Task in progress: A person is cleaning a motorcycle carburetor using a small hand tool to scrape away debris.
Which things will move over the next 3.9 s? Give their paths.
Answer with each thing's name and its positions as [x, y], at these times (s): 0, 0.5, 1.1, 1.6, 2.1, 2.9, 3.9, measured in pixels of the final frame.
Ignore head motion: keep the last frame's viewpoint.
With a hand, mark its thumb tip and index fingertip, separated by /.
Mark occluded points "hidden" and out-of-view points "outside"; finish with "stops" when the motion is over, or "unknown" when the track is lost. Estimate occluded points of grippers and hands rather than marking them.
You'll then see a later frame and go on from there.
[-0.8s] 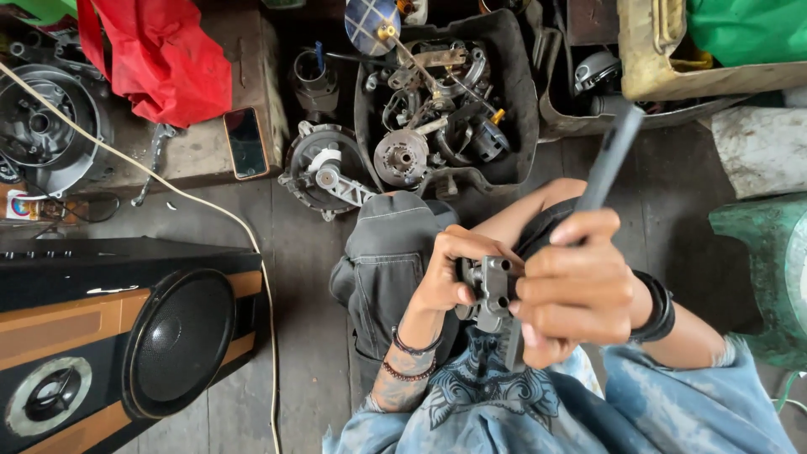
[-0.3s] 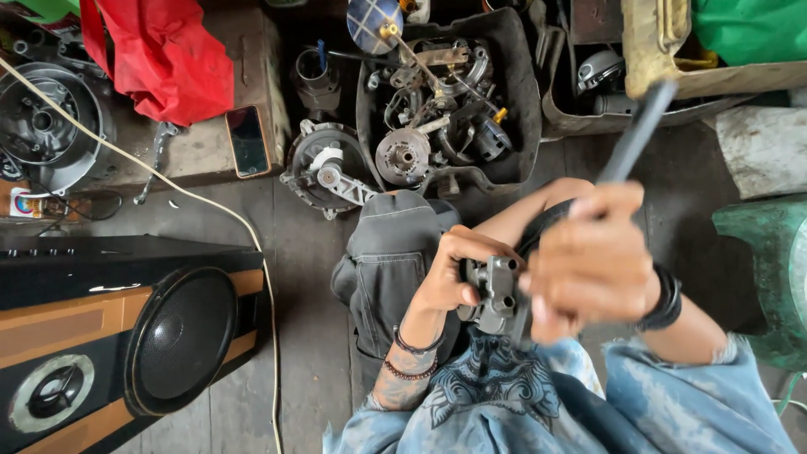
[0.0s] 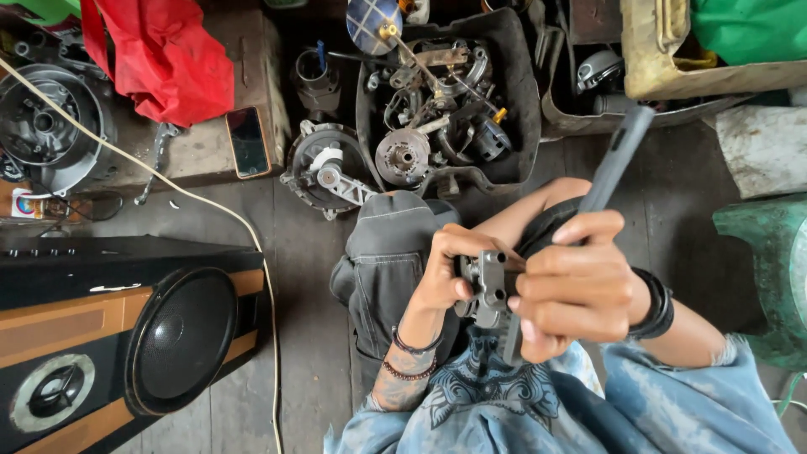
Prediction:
gray metal carburetor body: [487, 289] [492, 289] [486, 281] [480, 292] [445, 292] [452, 288] [469, 274]
long gray scraping tool: [577, 235] [578, 180] [567, 249] [581, 276] [569, 288] [558, 268] [566, 264]
left hand: [471, 297]/[508, 275] [464, 298]/[503, 269] [478, 312]/[494, 242] [477, 326]/[467, 214] [418, 317]/[433, 217] [410, 313]/[453, 226] [436, 305]/[478, 241]
right hand: [526, 307]/[530, 313] [534, 257]/[530, 258] [550, 254]/[561, 234] [531, 280]/[546, 271] [511, 289]/[512, 283] [502, 266]/[505, 260] [520, 258]/[523, 255]

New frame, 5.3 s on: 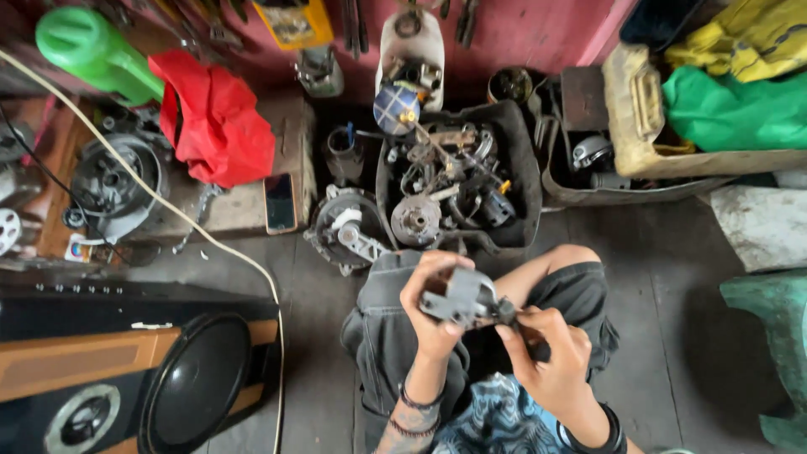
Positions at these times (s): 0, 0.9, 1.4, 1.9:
gray metal carburetor body: [459, 299] [470, 291] stops
long gray scraping tool: [530, 332] [528, 322] [522, 321] [540, 302]
left hand: [460, 329]/[457, 261] [476, 316]/[467, 263] stops
right hand: [502, 327]/[522, 326] [500, 319]/[524, 321] [493, 306]/[500, 299] [511, 292]/[525, 296]

